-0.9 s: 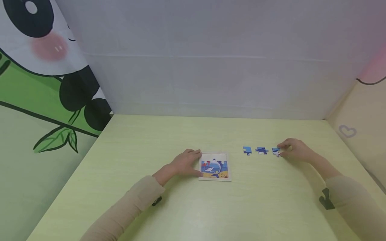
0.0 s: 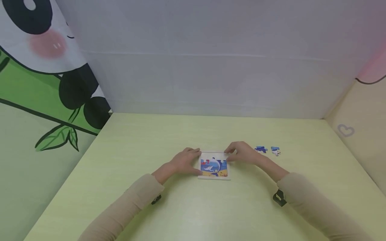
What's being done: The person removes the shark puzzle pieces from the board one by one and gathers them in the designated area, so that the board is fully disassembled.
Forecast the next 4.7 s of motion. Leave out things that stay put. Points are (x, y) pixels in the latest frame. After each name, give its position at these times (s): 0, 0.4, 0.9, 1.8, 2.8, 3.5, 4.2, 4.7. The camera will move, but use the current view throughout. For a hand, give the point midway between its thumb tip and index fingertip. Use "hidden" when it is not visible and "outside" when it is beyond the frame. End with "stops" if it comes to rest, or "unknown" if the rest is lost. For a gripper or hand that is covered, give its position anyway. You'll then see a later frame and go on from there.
blue shark body edge puzzle piece: (223, 164) (223, 164) (224, 165) (223, 165) (221, 164) (225, 159) (248, 155) (250, 156)
right hand: (220, 156) (218, 162) (220, 164) (218, 164) (216, 164) (221, 159) (243, 156) (245, 157)

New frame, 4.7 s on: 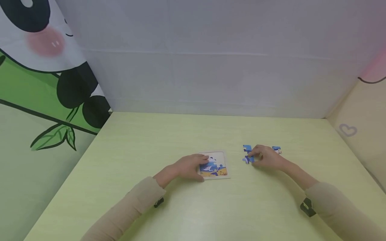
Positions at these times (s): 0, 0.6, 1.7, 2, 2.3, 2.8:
right hand: (244, 160) (244, 161) (207, 161) stops

